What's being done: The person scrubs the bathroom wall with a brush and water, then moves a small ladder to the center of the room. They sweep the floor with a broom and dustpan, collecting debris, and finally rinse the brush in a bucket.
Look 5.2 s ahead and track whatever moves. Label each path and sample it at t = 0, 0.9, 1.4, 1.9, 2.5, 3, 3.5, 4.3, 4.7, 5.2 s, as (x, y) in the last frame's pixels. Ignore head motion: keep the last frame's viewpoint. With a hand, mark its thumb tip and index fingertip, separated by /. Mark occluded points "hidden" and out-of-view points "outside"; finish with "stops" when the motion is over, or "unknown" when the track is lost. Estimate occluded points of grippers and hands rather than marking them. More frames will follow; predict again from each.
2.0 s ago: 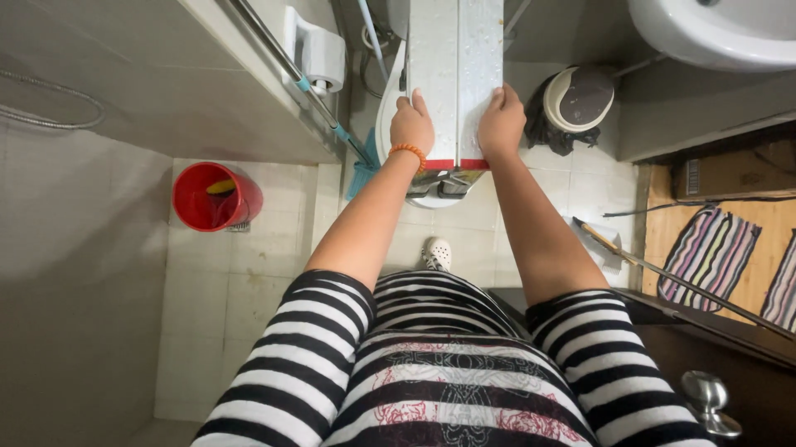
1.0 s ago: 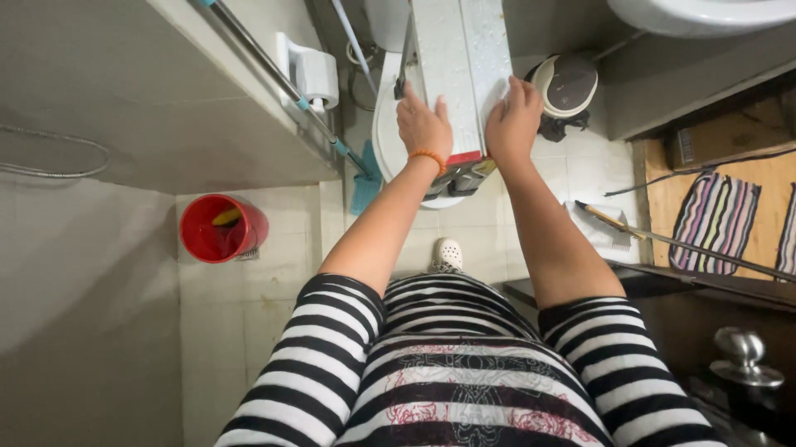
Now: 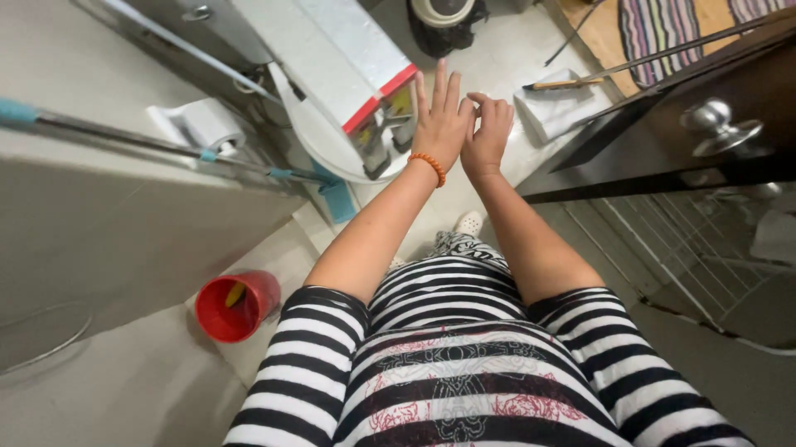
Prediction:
broom with yellow head and grip: (659, 55) (659, 55) (659, 55) (659, 55) (659, 55) (626, 82) (594, 105) (498, 161) (476, 173) (464, 185)
white long-handled dustpan: (560, 109) (560, 109) (560, 109) (560, 109) (560, 109) (555, 102) (531, 126) (451, 166) (450, 164) (442, 164)
left hand: (466, 113)/(460, 107) (603, 106)/(605, 70) (659, 82)/(684, 31) (721, 65)/(759, 11) (737, 69)/outside (677, 88)/(696, 79) (643, 108)/(664, 100) (529, 178)/(545, 164) (491, 225)/(504, 209) (479, 226)/(478, 225)
right hand: (470, 112)/(471, 97) (609, 107)/(630, 87) (665, 87)/(697, 74) (684, 77)/(720, 68) (688, 77)/(721, 74) (679, 93)/(692, 89) (647, 122)/(636, 105) (537, 162)/(524, 156) (497, 196)/(485, 194) (469, 210)/(459, 217)

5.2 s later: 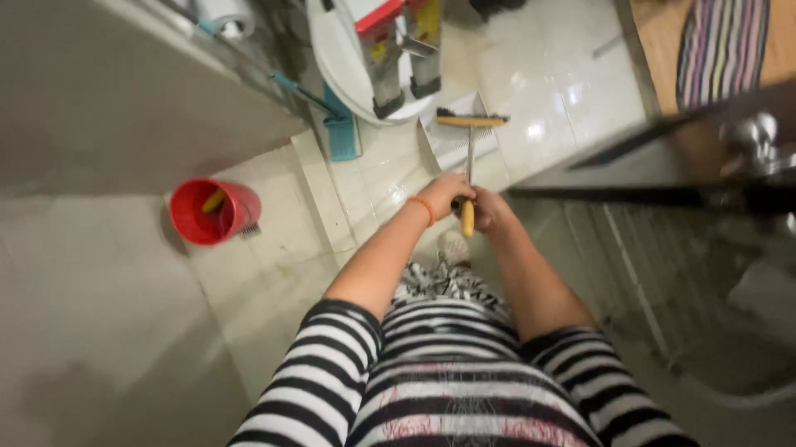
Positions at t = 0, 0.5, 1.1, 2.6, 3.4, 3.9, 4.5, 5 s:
broom with yellow head and grip: (471, 161) (461, 166) (405, 207) (281, 361) (281, 411) (299, 404) (290, 380) (288, 417)
white long-handled dustpan: (456, 137) (445, 137) (387, 218) (304, 374) (342, 385) (353, 369) (358, 388) (346, 375)
left hand: (471, 200)/(472, 199) (451, 204)/(453, 201) (377, 251)/(378, 252) outside outside outside outside outside
right hand: (468, 186)/(456, 190) (458, 199)/(455, 201) (397, 224)/(403, 224) (266, 399)/(264, 395) (232, 431)/(231, 427) (249, 421)/(249, 420) (265, 411)/(264, 404) (253, 446)/(255, 443)

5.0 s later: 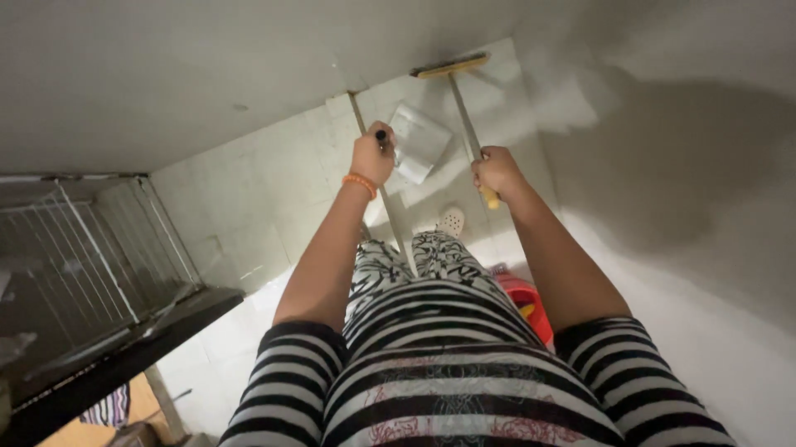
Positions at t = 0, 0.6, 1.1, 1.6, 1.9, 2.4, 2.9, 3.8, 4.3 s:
broom with yellow head and grip: (468, 127) (460, 138) (454, 119) (444, 121) (451, 134) (422, 136) (424, 126) (475, 141) (479, 157)
white long-handled dustpan: (413, 144) (413, 137) (410, 125) (410, 128) (406, 128) (405, 130) (411, 130) (419, 151) (425, 150)
left hand: (389, 138)/(389, 132) (393, 140)/(395, 132) (396, 141)/(396, 134) (398, 133)/(398, 127) (398, 131)/(397, 123) (398, 130)/(397, 123) (401, 136)/(402, 129) (409, 119)/(408, 110) (424, 126)/(420, 116)
right hand: (472, 164)/(471, 164) (472, 172)/(470, 176) (463, 158)/(460, 153) (460, 165)/(461, 157) (465, 172)/(466, 174) (441, 168)/(441, 163) (442, 164)/(443, 168) (498, 201)/(500, 197) (493, 197)/(495, 200)

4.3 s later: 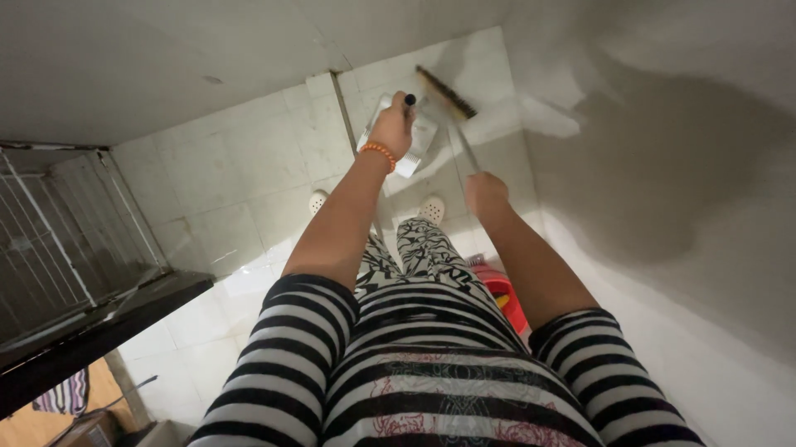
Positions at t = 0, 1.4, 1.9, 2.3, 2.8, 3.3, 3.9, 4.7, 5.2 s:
broom with yellow head and grip: (465, 147) (479, 158) (470, 176) (480, 171) (461, 177) (467, 126) (443, 149) (422, 166) (448, 154)
white long-handled dustpan: (410, 137) (406, 166) (425, 168) (426, 172) (419, 175) (402, 177) (391, 177) (389, 184) (392, 187)
left hand: (411, 111)/(407, 100) (395, 146)/(395, 130) (414, 161)/(409, 155) (406, 167)/(403, 160) (404, 176)/(397, 169) (392, 197)/(381, 190) (391, 187)/(382, 182) (377, 189)/(372, 187) (378, 188)/(378, 186)
right hand: (478, 189)/(480, 191) (482, 214)/(493, 207) (477, 221)/(478, 220) (524, 211)/(516, 207) (489, 213)/(488, 210) (511, 177)/(507, 165) (475, 197)/(474, 190) (462, 204)/(461, 199) (490, 192)/(491, 185)

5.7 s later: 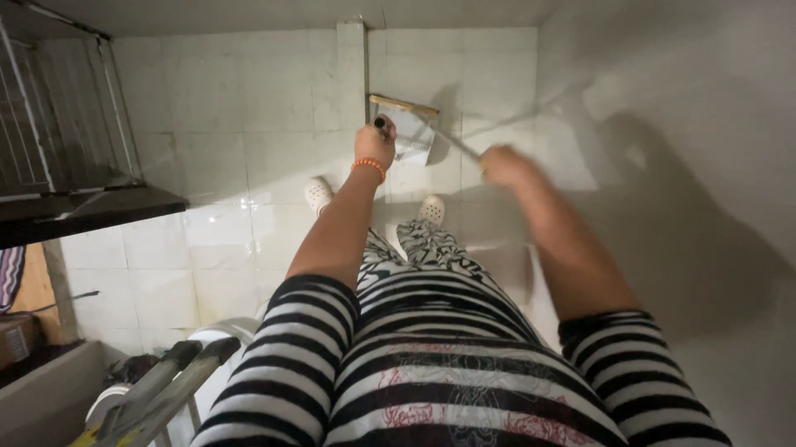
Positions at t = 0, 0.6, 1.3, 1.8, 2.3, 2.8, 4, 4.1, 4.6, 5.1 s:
broom with yellow head and grip: (450, 139) (436, 141) (499, 112) (465, 163) (496, 129) (472, 139) (207, 181) (183, 186) (158, 206) (138, 215)
white long-handled dustpan: (405, 134) (399, 127) (415, 124) (415, 133) (422, 128) (426, 137) (175, 159) (161, 169) (136, 193) (141, 202)
left hand: (388, 132)/(392, 132) (391, 133)/(390, 133) (396, 116)/(398, 118) (410, 128)/(413, 128) (395, 119)/(401, 119) (382, 117)/(379, 123) (147, 178)/(151, 191) (133, 183)/(138, 193) (137, 208)/(139, 214) (129, 218)/(143, 218)
right hand: (486, 176)/(487, 172) (468, 182)/(470, 183) (507, 164)/(506, 162) (463, 209)/(465, 207) (499, 177)/(500, 179) (488, 166)/(484, 171) (244, 199)/(250, 175) (224, 202)/(238, 191) (192, 214)/(200, 210) (166, 213)/(175, 214)

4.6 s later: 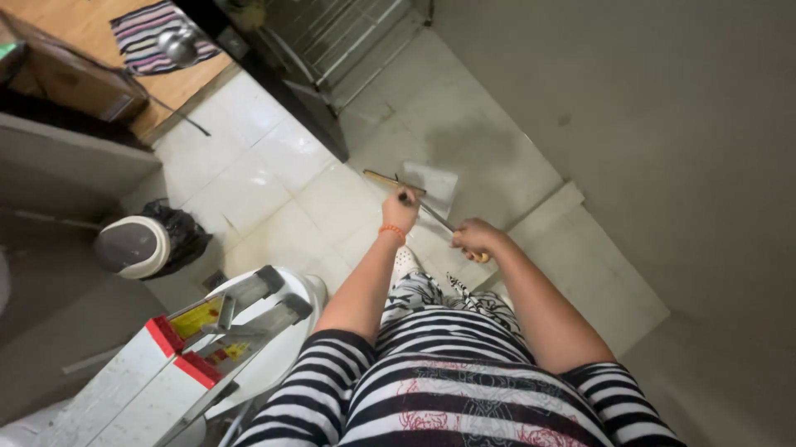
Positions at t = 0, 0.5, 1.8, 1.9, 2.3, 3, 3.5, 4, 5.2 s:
broom with yellow head and grip: (433, 215) (417, 207) (256, 216) (244, 206) (211, 177) (121, 175) (68, 178) (18, 178) outside
white long-handled dustpan: (428, 191) (420, 196) (250, 197) (237, 186) (203, 157) (135, 164) (116, 186) (91, 200) (32, 135)
left hand: (416, 198)/(412, 202) (403, 198)/(403, 202) (226, 201)/(243, 208) (216, 193)/(233, 200) (182, 168)/(200, 175) (107, 157)/(125, 167) (64, 169)/(83, 178) (46, 175)/(53, 182) outside
right hand: (451, 246)/(456, 247) (437, 227)/(440, 233) (268, 217)/(275, 221) (256, 207)/(263, 211) (221, 177)/(228, 180) (122, 168)/(131, 179) (73, 158)/(77, 178) (19, 172)/(11, 172) outside

